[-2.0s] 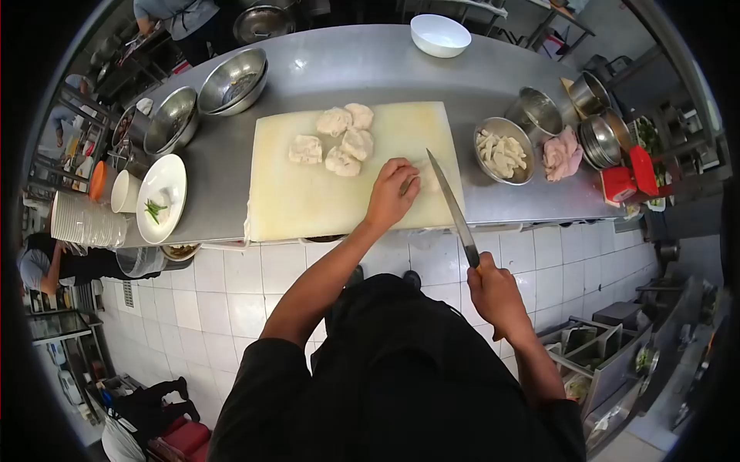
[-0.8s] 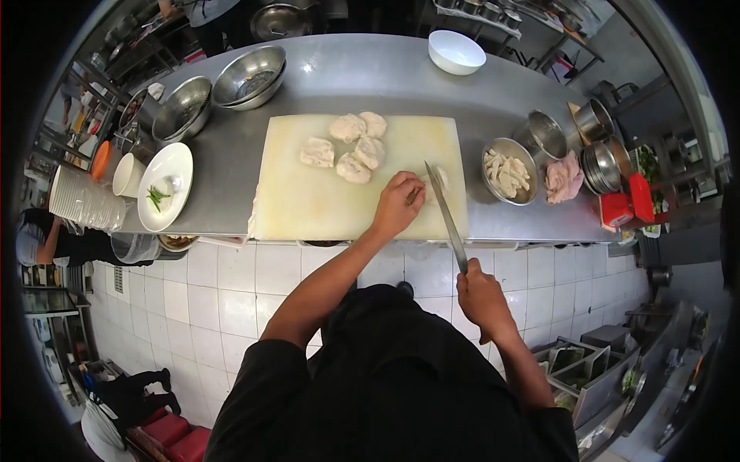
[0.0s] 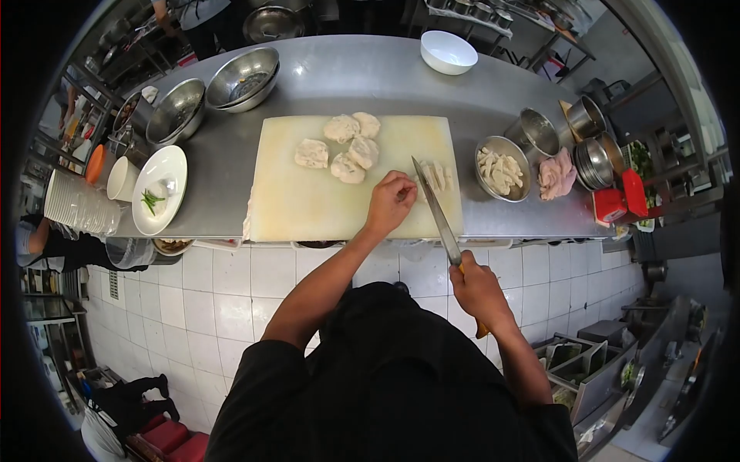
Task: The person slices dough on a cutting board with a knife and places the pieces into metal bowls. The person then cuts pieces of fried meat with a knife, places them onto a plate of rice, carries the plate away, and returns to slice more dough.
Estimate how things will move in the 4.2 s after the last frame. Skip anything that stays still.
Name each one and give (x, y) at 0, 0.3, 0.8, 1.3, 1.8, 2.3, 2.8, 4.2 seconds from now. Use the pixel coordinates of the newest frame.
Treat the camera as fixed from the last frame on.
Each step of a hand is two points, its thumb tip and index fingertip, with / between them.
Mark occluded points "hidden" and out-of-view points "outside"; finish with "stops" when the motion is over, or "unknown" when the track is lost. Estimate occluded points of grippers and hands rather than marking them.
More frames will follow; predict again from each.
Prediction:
long knife with yellow handle: (450, 243) (440, 232) (489, 236) (495, 262) (512, 266) (577, 178) (545, 148) (472, 249)
pale dough piece: (435, 178) (435, 178) (445, 174) (432, 169) (427, 171) (412, 168) (403, 123) (486, 118)
round pale dough piece: (363, 151) (363, 151) (363, 151) (363, 151) (363, 151) (363, 151) hidden (392, 158)
straight-sided steel pot: (533, 134) (533, 134) (533, 134) (533, 134) (533, 134) (534, 138) (496, 120) (489, 116)
left hand: (413, 190)/(414, 187) (411, 189)/(411, 186) (459, 179)/(437, 159) (438, 178)/(441, 165) (433, 183)/(439, 171) (422, 177)/(425, 166) (418, 131)/(417, 119) (405, 170)/(389, 148)
right hand: (454, 270)/(463, 266) (442, 256)/(451, 251) (487, 264)/(491, 265) (494, 290)/(498, 296) (509, 295)/(511, 300) (572, 177)/(576, 182) (561, 165)/(563, 169) (476, 275)/(476, 283)

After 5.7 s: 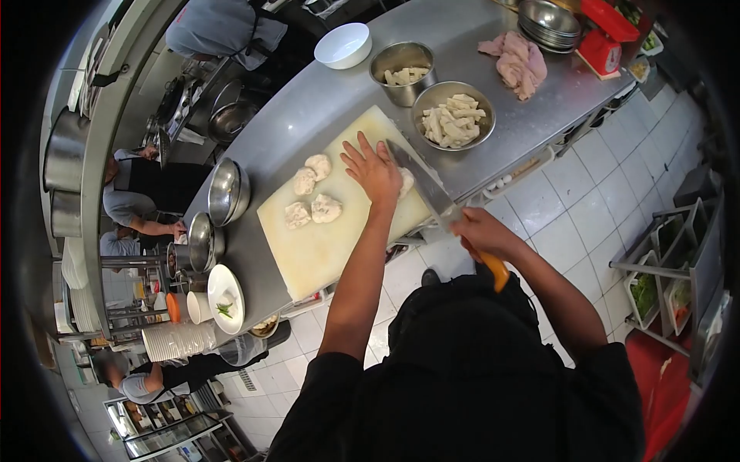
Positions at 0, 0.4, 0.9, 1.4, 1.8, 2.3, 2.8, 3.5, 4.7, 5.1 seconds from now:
long knife with yellow handle: (444, 211) (446, 222) (451, 233) (444, 233) (456, 217) (455, 213) (473, 206) (408, 218) (319, 266) (316, 270)
round pale dough piece: (402, 181) (400, 182) (401, 183) (395, 185) (403, 188) (375, 127) (380, 147) (375, 186) stops
left hand: (382, 144)/(358, 134) (377, 144)/(352, 135) (374, 143)/(350, 137) (389, 179)/(418, 164) (397, 190)/(410, 179) (375, 133)/(370, 116) (373, 144)/(370, 151) (311, 224)/(301, 219) (208, 246)/(199, 249) (209, 237)/(205, 240)
right hand: (452, 226)/(457, 231) (460, 241)/(464, 249) (463, 249)/(465, 255) (454, 246)/(459, 252) (479, 236)/(487, 231) (482, 236)/(487, 230) (487, 232)/(495, 232) (425, 235)/(435, 236) (329, 292)/(334, 299) (323, 295)/(330, 300)

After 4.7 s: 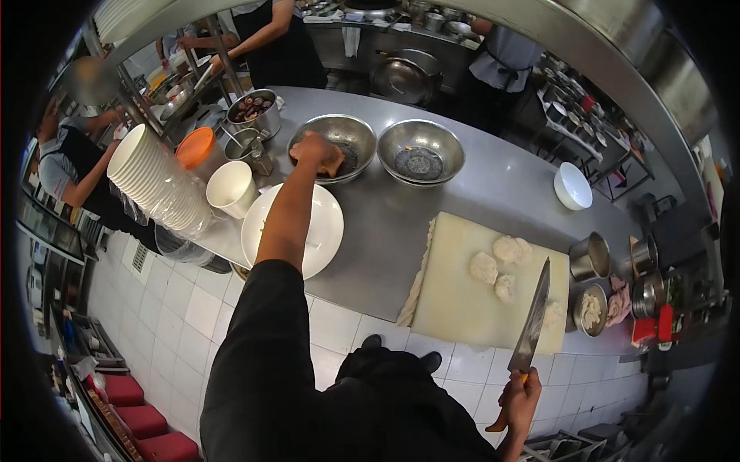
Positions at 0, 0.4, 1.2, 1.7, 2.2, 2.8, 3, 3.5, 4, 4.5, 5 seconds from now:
long knife with yellow handle: (524, 346) (519, 347) (479, 342) (489, 321) (500, 326) (507, 346) (507, 344) (510, 343) (509, 346) (506, 351) (496, 341)
perforated steel strainer bowl: (335, 147) (335, 147) (334, 147) (327, 137) (421, 201) (487, 249) (468, 232) (370, 158) (333, 130) (330, 139) (339, 147)
left hand: (333, 158)/(313, 144) (345, 154)/(330, 146) (284, 145)/(281, 143) (285, 144)/(286, 149) (368, 198)/(366, 189) (441, 257)/(446, 246) (424, 250)/(424, 241) (340, 194)/(332, 193) (314, 158)/(310, 139) (301, 161)/(282, 159) (467, 294)/(466, 278)
right hand: (516, 370)/(514, 378) (510, 370)/(509, 376) (478, 365)/(478, 371) (488, 341)/(491, 341) (500, 341)/(502, 348) (509, 361)/(507, 365) (509, 360)/(509, 365) (511, 363)/(509, 367) (506, 366)/(505, 370) (504, 372)/(504, 379) (496, 356)/(498, 361)

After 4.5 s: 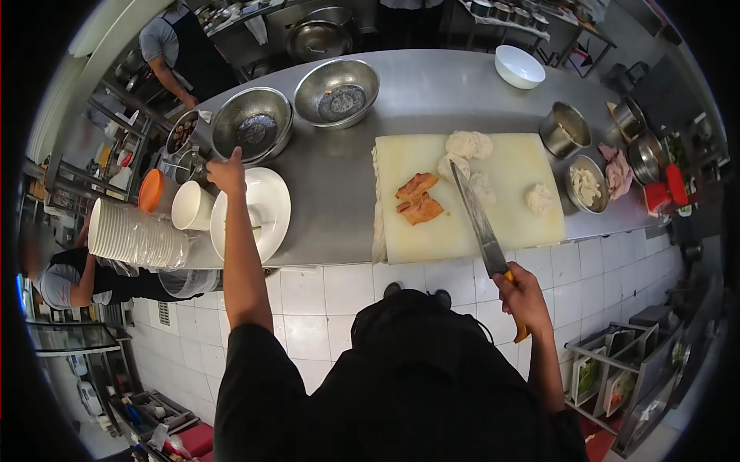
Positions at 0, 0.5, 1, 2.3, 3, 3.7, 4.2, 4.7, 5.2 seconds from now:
narrow fried meat piece: (417, 185) (424, 183) (392, 179) (430, 199) (427, 203) (436, 211) stops
left hand: (231, 155)/(215, 162) (426, 207)/(417, 190) (386, 187)/(382, 185) (428, 227)/(429, 187) (418, 207)/(417, 172) (412, 220)/(451, 199) (410, 211)/(446, 201) (416, 212)/(446, 181) (416, 222)/(442, 193)
right hand: (497, 277)/(501, 285) (486, 262)/(493, 267) (492, 259)/(497, 258) (492, 264)/(495, 260) (494, 267)/(498, 265) stops

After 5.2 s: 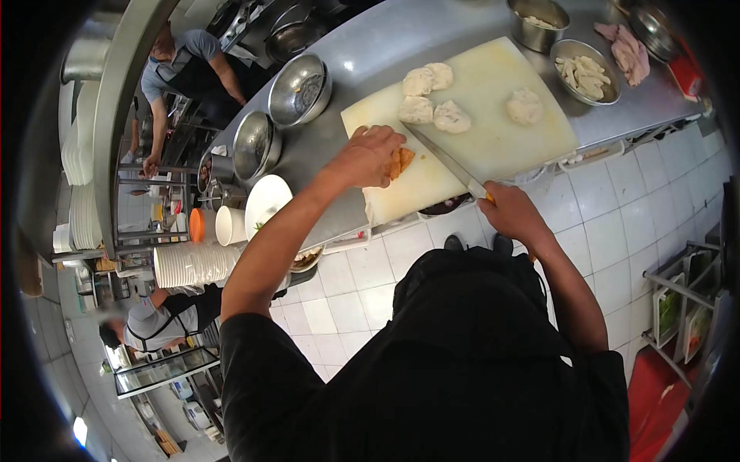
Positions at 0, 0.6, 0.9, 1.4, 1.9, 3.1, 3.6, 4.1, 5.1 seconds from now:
narrow fried meat piece: (399, 158) (377, 136) (372, 143) (366, 143) (366, 143) (366, 138) (371, 144) (371, 154) (383, 176)
wide fried meat piece: (395, 166) (395, 166) (395, 166) (385, 167) (374, 188) (382, 188) stops
left hand: (381, 178)/(400, 141) (384, 136)/(359, 144) (382, 130)/(357, 137) (403, 173)/(402, 141) (390, 205)/(359, 181) (378, 151)/(361, 129) (356, 152)/(372, 129) (370, 177)/(361, 152) (382, 177)/(359, 151)

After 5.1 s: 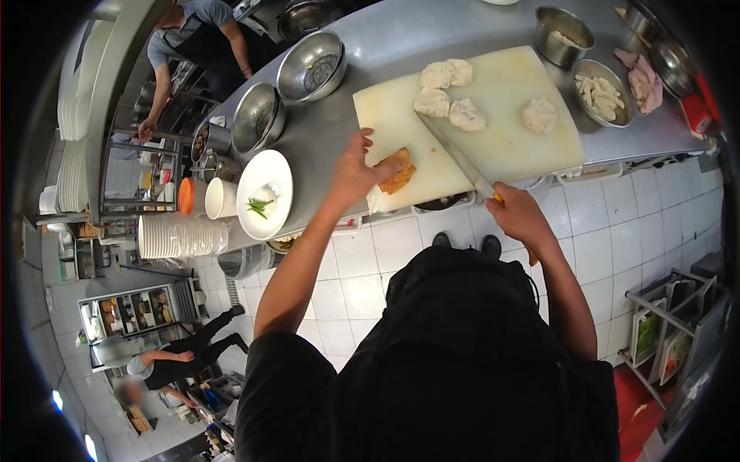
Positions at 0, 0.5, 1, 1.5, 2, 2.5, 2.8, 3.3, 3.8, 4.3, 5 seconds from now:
long knife with yellow handle: (481, 184) (481, 183) (483, 185) (482, 184) (481, 184) (481, 183) (481, 184) (481, 184) (467, 194) (473, 195) (479, 208)
narrow fried meat piece: (394, 163) (397, 160) (393, 161) (395, 161) (387, 131) stops
wide fried meat piece: (400, 178) (400, 178) (400, 178) (400, 178) (400, 178) (399, 169) (390, 138) (384, 127) (384, 126) (389, 122) (372, 103)
left hand: (392, 164)/(372, 135) (403, 179)/(395, 149) (396, 172)/(381, 136) (401, 186)/(389, 148) (390, 143)/(375, 115) (404, 187)/(395, 155) (393, 161)/(380, 126) (319, 124)/(319, 120) (384, 149)/(370, 140) (390, 145)/(376, 104) (380, 126)/(369, 98)
right hand: (489, 201)/(499, 202) (488, 200)/(499, 199) (489, 201)/(498, 201) (488, 201)/(498, 200) (489, 201)/(498, 201) (487, 201)/(497, 201) (488, 200)/(497, 201) (488, 200)/(497, 201) (477, 215)/(487, 214) (482, 215)/(492, 213) (490, 236)/(500, 235)

